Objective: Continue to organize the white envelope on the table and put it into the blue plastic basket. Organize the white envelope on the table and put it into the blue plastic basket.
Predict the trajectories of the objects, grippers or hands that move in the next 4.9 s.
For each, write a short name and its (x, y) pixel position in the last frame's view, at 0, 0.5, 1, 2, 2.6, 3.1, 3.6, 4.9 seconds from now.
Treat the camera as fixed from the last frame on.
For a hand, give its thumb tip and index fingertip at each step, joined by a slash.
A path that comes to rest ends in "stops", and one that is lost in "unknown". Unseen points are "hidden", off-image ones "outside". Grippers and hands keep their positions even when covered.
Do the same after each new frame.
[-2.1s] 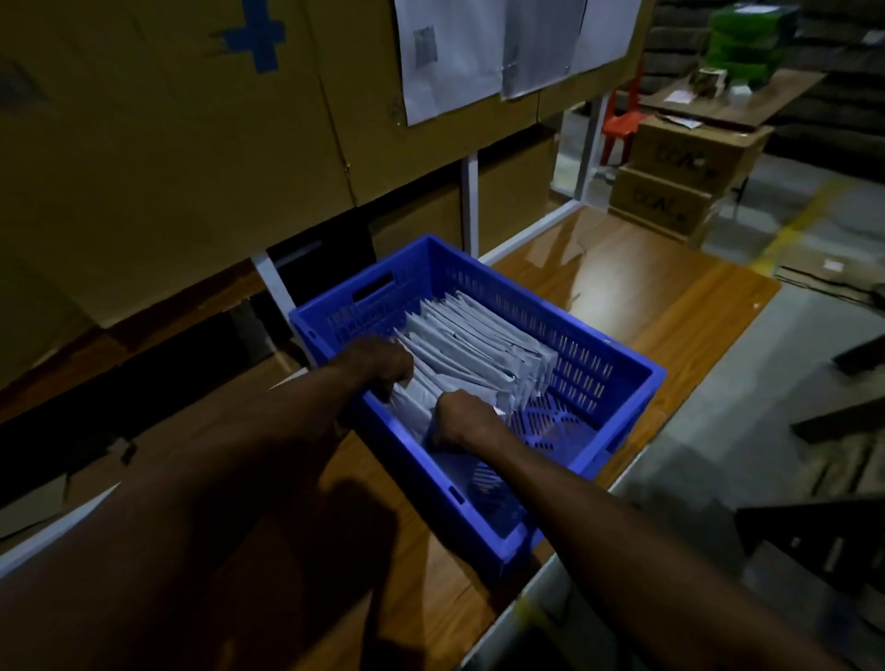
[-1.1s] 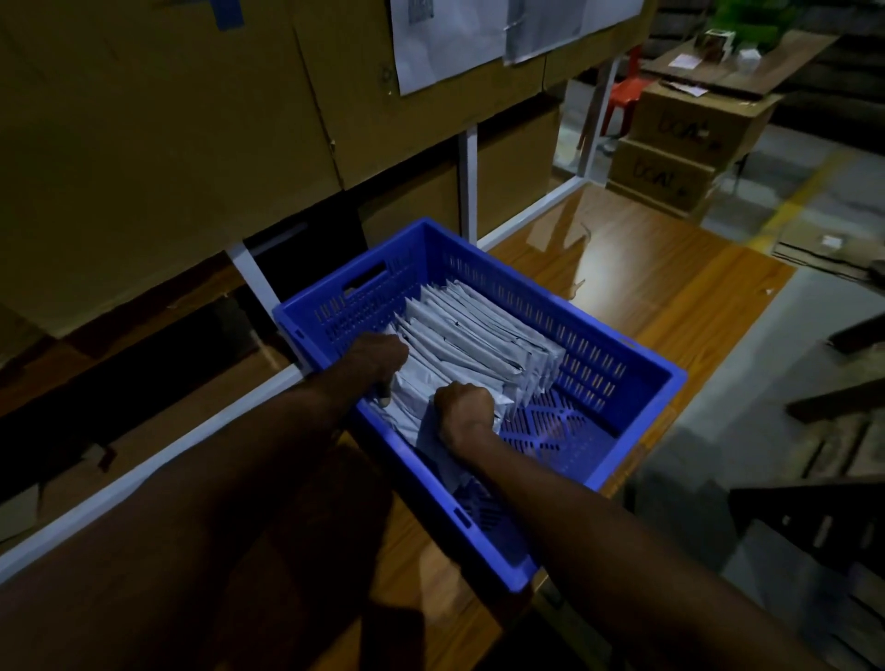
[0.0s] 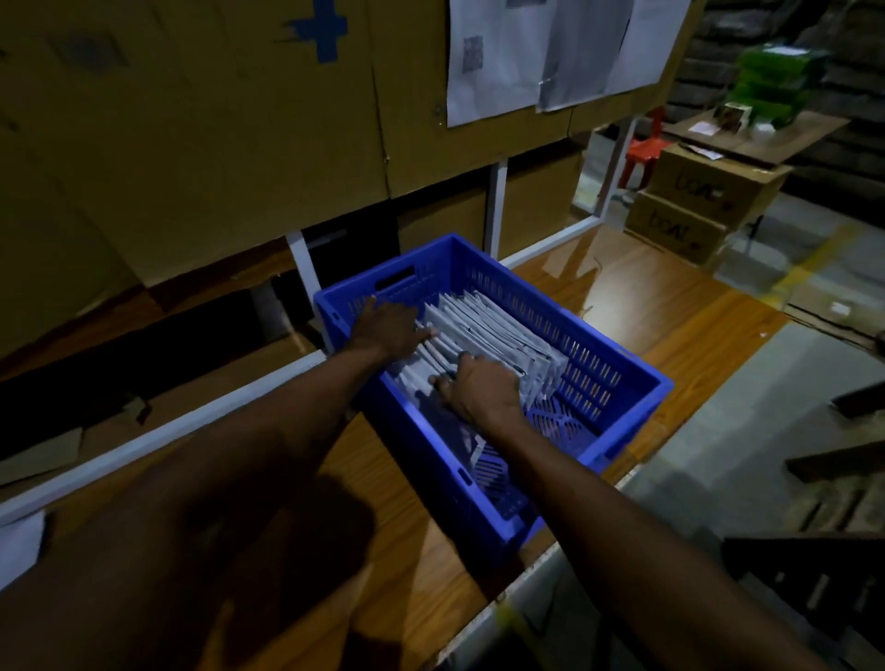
long white envelope: (17, 548) (17, 548) (17, 548) (70, 558) (123, 558) (168, 559) (280, 626) (290, 635)
left hand: (439, 331)/(415, 321) (346, 425)/(326, 391) outside (7, 626)/outside unknown
right hand: (434, 376)/(466, 365) (371, 436)/(391, 385) outside/(202, 634) (12, 649)/outside unknown

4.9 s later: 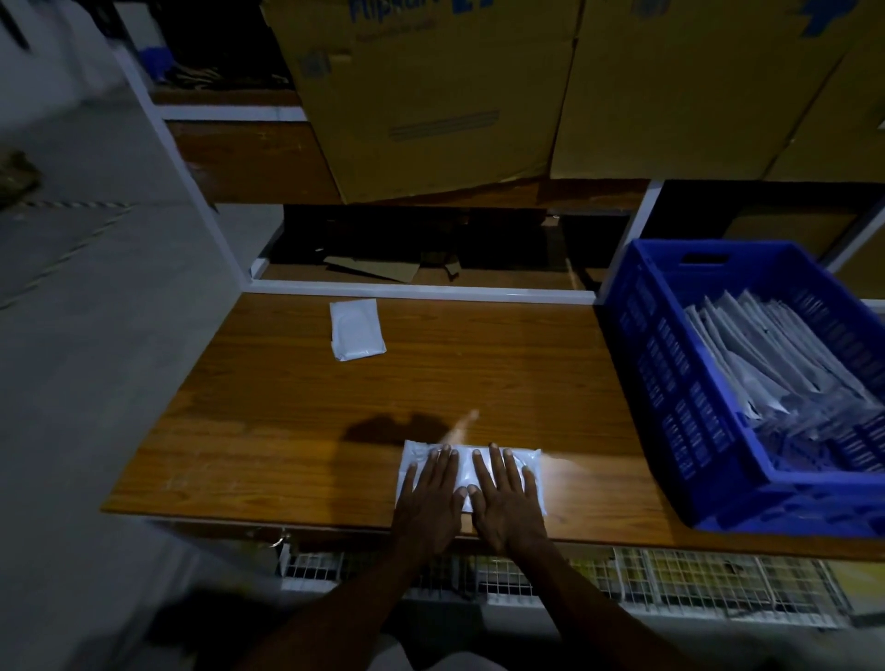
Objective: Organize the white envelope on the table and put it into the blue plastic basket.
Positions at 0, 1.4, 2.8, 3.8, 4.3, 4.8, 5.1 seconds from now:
long white envelope: (469, 475) (470, 468) (470, 476) (472, 476) (470, 475) (495, 422) (564, 396)
left hand: (456, 491)/(447, 462) (453, 456)/(456, 439) (462, 486)/(454, 446) (451, 472)/(454, 434) (455, 470)/(461, 419) (465, 428)/(476, 399) (521, 398)/(543, 358)
right hand: (476, 485)/(481, 450) (494, 465)/(491, 448) (485, 485)/(493, 448) (496, 483)/(493, 439) (496, 474)/(490, 443) (513, 447)/(507, 401) (577, 412)/(573, 371)

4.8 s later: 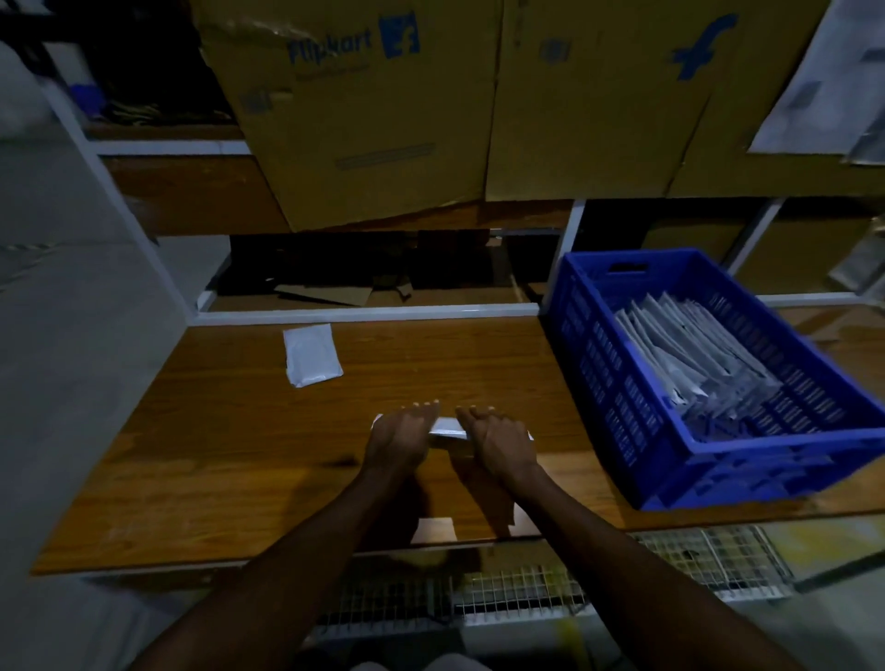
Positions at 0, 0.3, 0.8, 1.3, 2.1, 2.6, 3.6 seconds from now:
long white envelope: (449, 427) (500, 393) (648, 330) (679, 326) (628, 355) (629, 351) (631, 347)
left hand: (424, 440)/(432, 411) (473, 404)/(489, 364) (620, 324)/(640, 324) (651, 315)/(655, 316) (600, 348)/(606, 345) (620, 331)/(611, 331) (611, 308)/(604, 312)
right hand: (470, 452)/(461, 409) (524, 411)/(517, 374) (684, 354)/(676, 340) (685, 356)/(695, 354) (623, 381)/(629, 380) (645, 374)/(648, 372) (672, 379)/(674, 379)

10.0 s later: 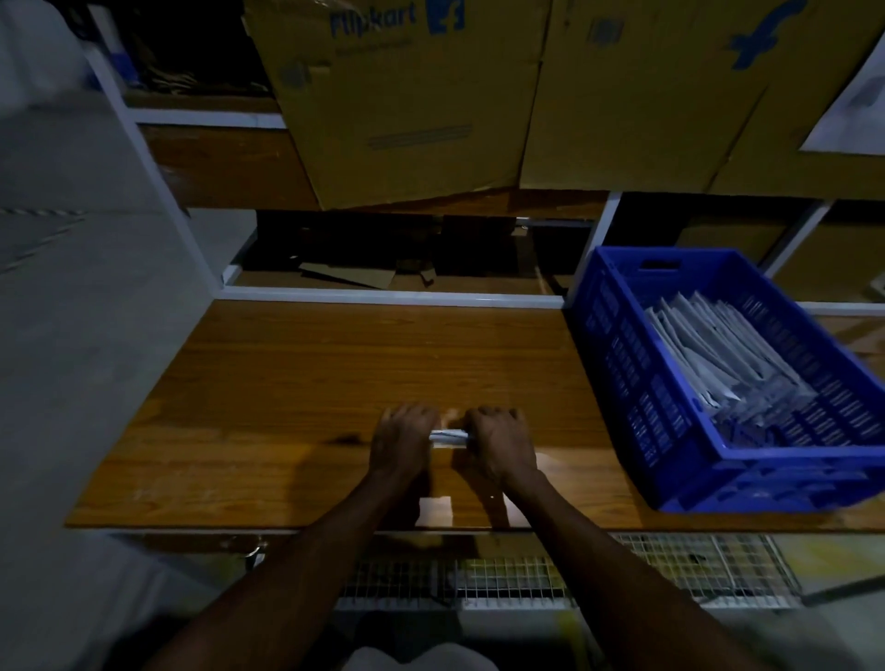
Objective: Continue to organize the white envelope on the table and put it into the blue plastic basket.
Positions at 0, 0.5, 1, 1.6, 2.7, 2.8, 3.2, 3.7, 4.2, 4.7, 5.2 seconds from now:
small white envelope: (448, 437) (451, 465) (450, 463) (450, 463) (455, 454) (465, 447) (539, 394) (718, 353) (719, 348) (663, 352) (649, 353)
left hand: (426, 441)/(436, 429) (452, 492)/(438, 443) (445, 476)/(434, 439) (446, 473)/(434, 439) (443, 458)/(447, 423) (449, 444)/(459, 408) (529, 390)/(533, 389) (685, 343)/(700, 342) (681, 335)/(697, 339) (631, 343)/(653, 347) (627, 352)/(643, 344)
right hand: (461, 455)/(465, 429) (454, 484)/(463, 438) (456, 474)/(468, 440) (455, 475)/(464, 442) (478, 464)/(471, 433) (488, 451)/(481, 425) (555, 402)/(558, 396) (740, 383)/(739, 378) (723, 374)/(732, 374) (666, 382)/(689, 377) (656, 373)/(657, 367)

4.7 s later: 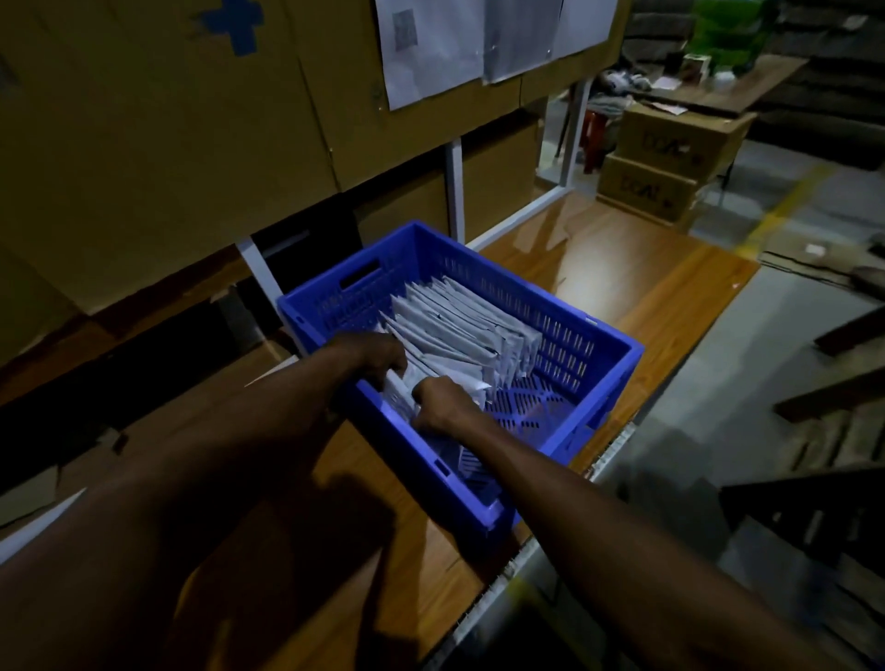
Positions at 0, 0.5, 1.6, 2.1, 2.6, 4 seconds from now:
small white envelope: (401, 389) (396, 385) (392, 377) (395, 375) (394, 371) hidden
left hand: (371, 393)/(396, 376) (378, 396)/(390, 372) (371, 386)/(374, 378) (376, 372)/(378, 353) (396, 379)/(365, 344) (434, 340)/(439, 310)
right hand: (418, 425)/(430, 415) (410, 408)/(411, 396) (409, 392)/(409, 389) (408, 388)/(412, 388) (411, 381)/(416, 380) (420, 366)/(452, 328)

